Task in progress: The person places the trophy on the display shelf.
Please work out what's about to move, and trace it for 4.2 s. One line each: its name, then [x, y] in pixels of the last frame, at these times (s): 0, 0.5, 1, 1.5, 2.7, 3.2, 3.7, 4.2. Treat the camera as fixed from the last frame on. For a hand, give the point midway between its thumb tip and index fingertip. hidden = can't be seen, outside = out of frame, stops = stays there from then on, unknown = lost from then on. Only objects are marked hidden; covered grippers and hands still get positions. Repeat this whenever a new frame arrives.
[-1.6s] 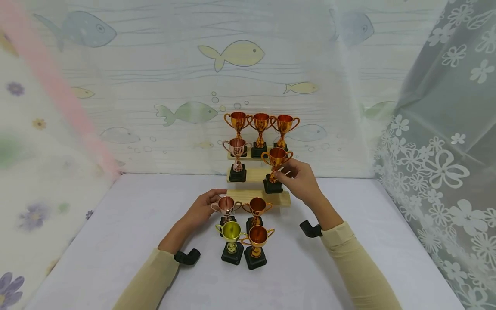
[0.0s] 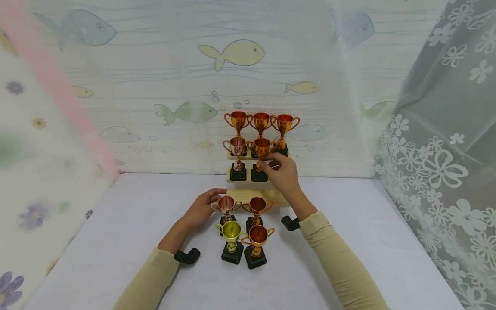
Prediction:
orange-gold trophy with black base: [257, 214] [257, 214] [257, 214] [257, 214] [259, 211] [264, 206] [274, 193] [283, 178]
right hand: [258, 161] [265, 165] [265, 189] [261, 212] [256, 214] [262, 208] [271, 194] [280, 176]

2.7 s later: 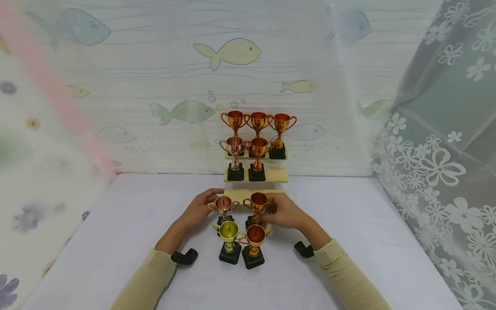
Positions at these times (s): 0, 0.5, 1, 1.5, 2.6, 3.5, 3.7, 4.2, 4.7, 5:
orange-gold trophy with black base: [257, 211] [262, 206] [271, 192] [281, 177] [283, 163] [279, 160] stops
right hand: [254, 214] [260, 208] [269, 194] [277, 176] [281, 167] [276, 162] [276, 162] [279, 166] [255, 183] [241, 196]

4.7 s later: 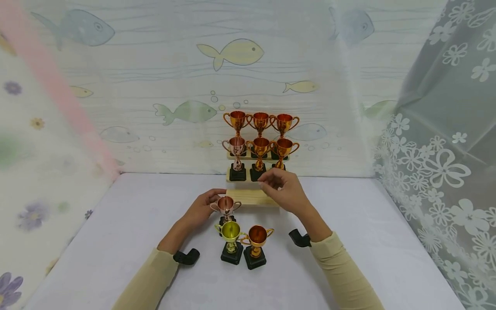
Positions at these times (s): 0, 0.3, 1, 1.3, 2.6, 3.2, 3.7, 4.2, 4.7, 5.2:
rose-pink trophy with black base: [226, 212] [226, 212] [226, 213] [226, 213] [238, 188] [237, 184] stops
right hand: [257, 183] [243, 197] [226, 216] [225, 215] [236, 191] [237, 187] [236, 186] [236, 187] [247, 205] [255, 239]

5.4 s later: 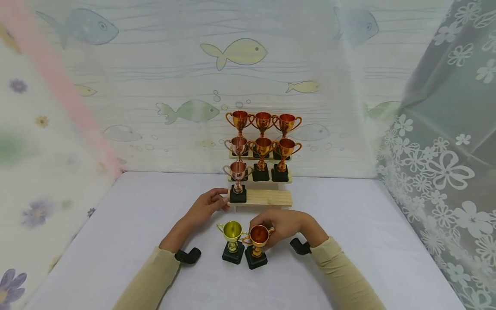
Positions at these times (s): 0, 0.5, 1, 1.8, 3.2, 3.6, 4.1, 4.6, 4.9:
orange-gold trophy with black base: [257, 246] [258, 246] [259, 239] [266, 205] [263, 183] stops
right hand: [255, 246] [254, 250] [255, 241] [262, 205] [262, 189] [261, 188] [260, 202] [245, 222] [236, 237]

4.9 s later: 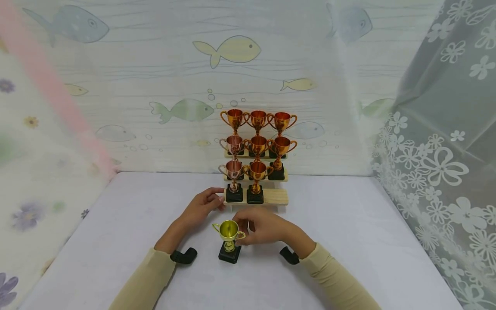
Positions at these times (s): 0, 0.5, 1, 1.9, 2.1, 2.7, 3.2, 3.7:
yellow-gold trophy with black base: [229, 241] [228, 241] [238, 232] [270, 199] [275, 194] [282, 186] [280, 185] [279, 184]
right hand: [232, 237] [226, 243] [235, 233] [267, 201] [272, 196] [279, 192] [277, 188] [276, 187]

